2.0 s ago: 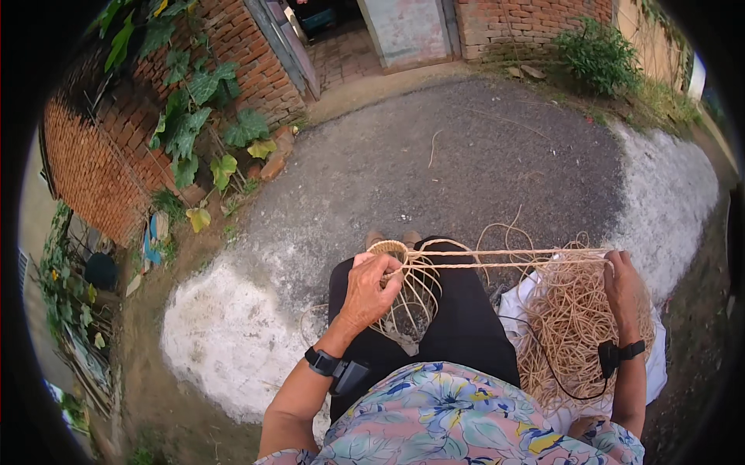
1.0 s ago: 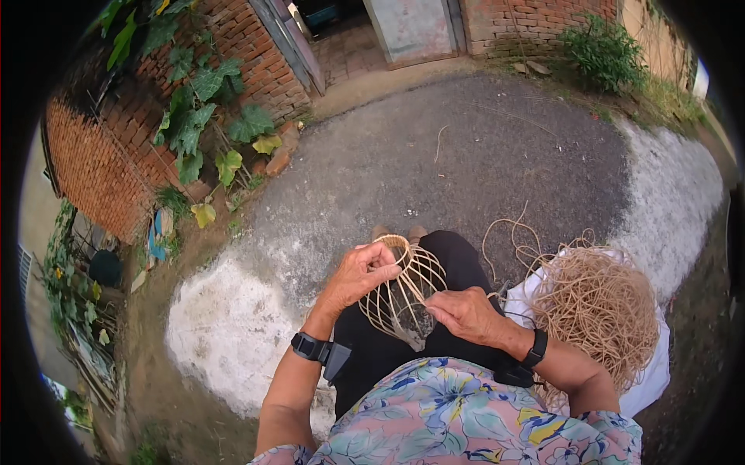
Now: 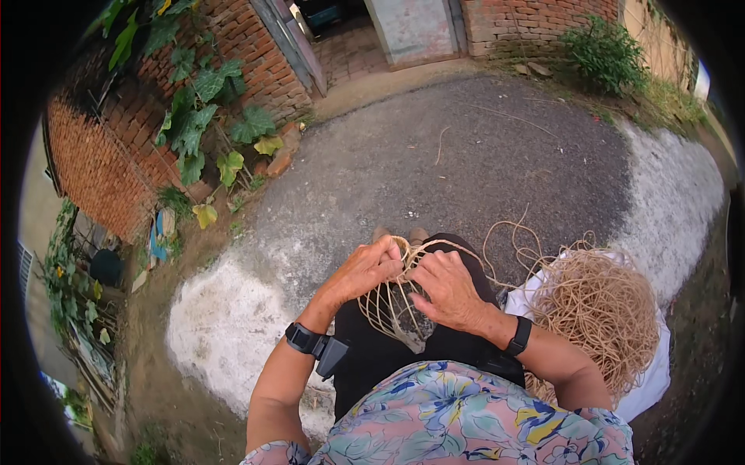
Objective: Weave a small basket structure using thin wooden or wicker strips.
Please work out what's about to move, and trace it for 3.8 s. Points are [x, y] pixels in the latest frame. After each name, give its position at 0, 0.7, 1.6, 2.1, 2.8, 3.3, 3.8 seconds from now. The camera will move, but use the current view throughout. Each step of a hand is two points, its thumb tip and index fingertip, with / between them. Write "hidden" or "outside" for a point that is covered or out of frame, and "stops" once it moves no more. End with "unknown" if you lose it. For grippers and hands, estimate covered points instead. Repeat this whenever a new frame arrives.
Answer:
long wicker weaving strand: [442, 243] [443, 245] [426, 277] [540, 237] [435, 286] [459, 259] [417, 221]
left hand: [399, 266]/[391, 263] [409, 259]/[402, 256] [414, 279]/[409, 265] [415, 265]/[410, 261] [397, 255]/[384, 234] [395, 253]/[382, 229] [396, 268]/[392, 256]
right hand: [416, 294]/[413, 278] [423, 281]/[420, 269] [432, 278]/[433, 272] [670, 192]/[663, 196] [443, 279]/[453, 263] [513, 244]/[517, 219] [430, 198]/[436, 195]

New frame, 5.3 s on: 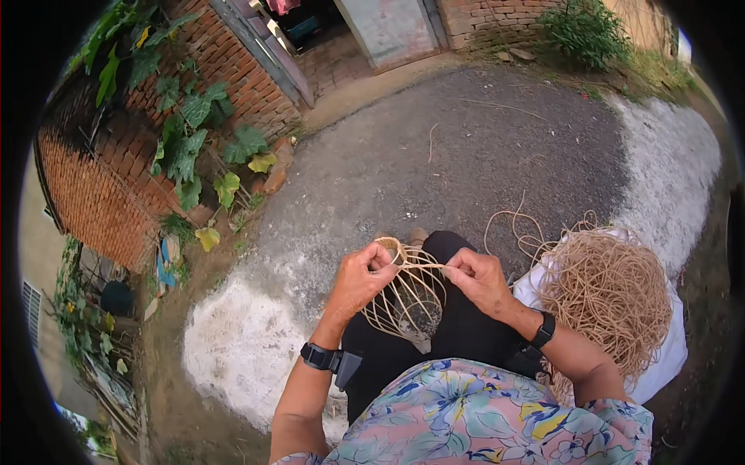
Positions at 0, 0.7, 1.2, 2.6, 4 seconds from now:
long wicker weaving strand: [433, 266] [425, 257] [449, 247] [532, 255] [394, 251]
left hand: [396, 271]/[387, 271] [394, 268]/[385, 269] [407, 259]/[401, 257] [407, 278]/[404, 274] [381, 264]/[372, 246]
right hand: [445, 273]/[453, 275] [429, 257]/[428, 252] [412, 291]/[412, 276] [668, 185]/[657, 193] [391, 256]/[396, 251]

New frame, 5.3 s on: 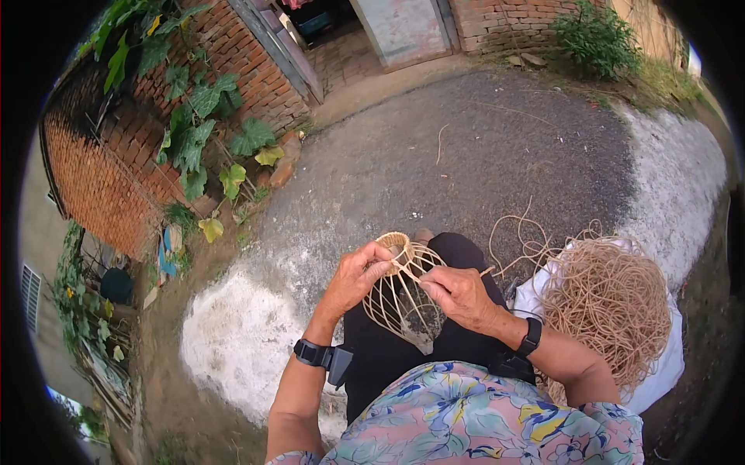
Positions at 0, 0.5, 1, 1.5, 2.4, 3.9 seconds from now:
long wicker weaving strand: [425, 282] [424, 265] [409, 254] [460, 266] [484, 290] [411, 250]
left hand: [388, 263]/[387, 262] [394, 259]/[387, 258] [394, 261]/[385, 260] [401, 258]/[393, 258] [415, 283]/[410, 275] [396, 252]/[384, 234]
right hand: [423, 287]/[422, 281] [421, 266]/[429, 264] [417, 255]/[420, 247] [413, 285]/[410, 276] [556, 319]/[551, 300] [417, 255]/[414, 245]

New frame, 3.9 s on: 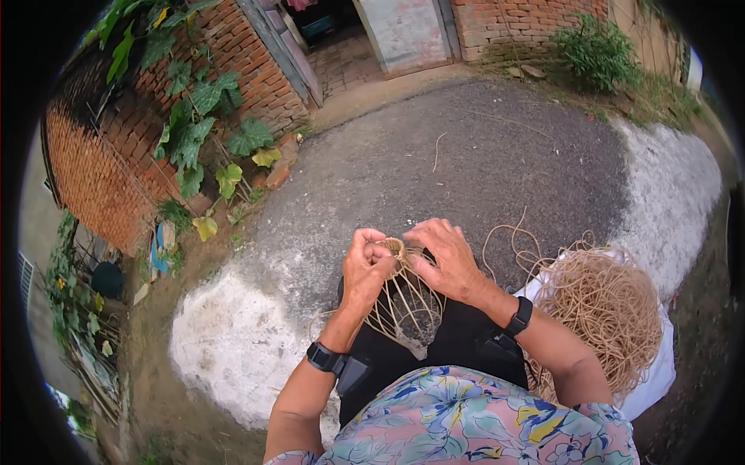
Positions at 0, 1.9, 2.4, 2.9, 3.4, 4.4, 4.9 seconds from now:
long wicker weaving strand: [410, 256] [517, 182] [452, 239] [420, 289] [421, 269] [418, 254] [458, 256]
left hand: [394, 258]/[383, 239] [396, 268]/[392, 265] [397, 269]/[392, 262] [397, 264]/[394, 267] [399, 260]/[390, 258] [398, 266]/[404, 242] [399, 273]/[407, 254]
right hand: [415, 261]/[413, 251] [602, 108]/[621, 114] [479, 238]/[472, 207] [428, 298]/[431, 296] [418, 271]/[424, 268] [421, 279]/[424, 269] [415, 286]/[418, 278]

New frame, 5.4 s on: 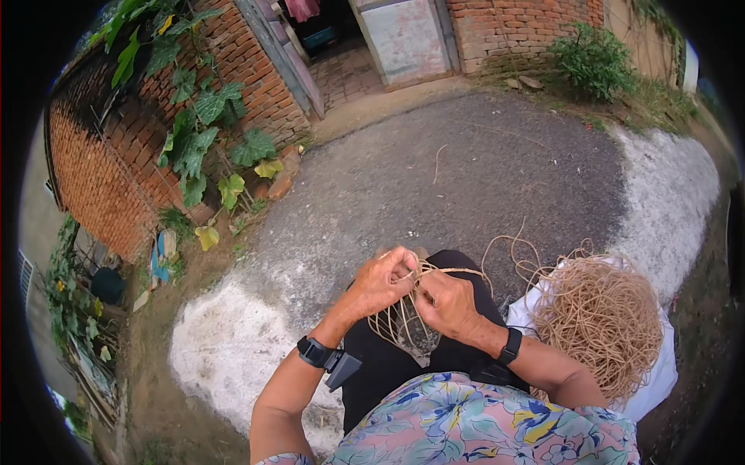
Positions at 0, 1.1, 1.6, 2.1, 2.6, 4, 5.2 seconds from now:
long wicker weaving strand: [452, 270] [437, 290] [487, 319] [418, 286] [404, 281] [445, 295] [401, 267]
left hand: [411, 280]/[410, 268] [398, 282]/[393, 268] [396, 281]/[393, 267] [400, 287]/[397, 275] [406, 287]/[394, 277] [400, 269]/[406, 252] [397, 282]/[396, 275]
right hand: [422, 296]/[427, 292] [438, 321]/[435, 306] [581, 320]/[589, 316] [430, 283]/[425, 298] [415, 271]/[410, 286] [440, 254]/[441, 253] [421, 282]/[420, 282]

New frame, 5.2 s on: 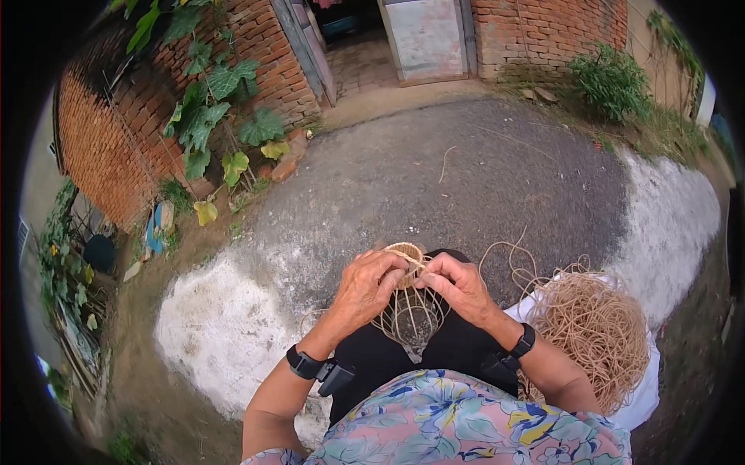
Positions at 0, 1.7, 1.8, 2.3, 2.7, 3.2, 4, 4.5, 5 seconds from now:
long wicker weaving strand: [407, 260] [386, 257] [387, 256] [385, 261] [389, 275] [443, 309] [447, 313] [422, 284] [433, 290]
left hand: [401, 275]/[401, 268] [411, 277]/[417, 258] [409, 276]/[416, 259] [411, 279]/[414, 260] [406, 279]/[396, 274] [409, 280]/[402, 277] [403, 288]/[401, 278] [413, 292]/[406, 283] [403, 275]/[408, 262]
right hand: [425, 277]/[424, 278] [423, 300]/[423, 281] [422, 300]/[420, 283] [430, 306]/[430, 302] [435, 311]/[441, 301] [499, 304]/[509, 295] [481, 323]/[484, 298] [431, 291]/[423, 290] [425, 292]/[430, 293]

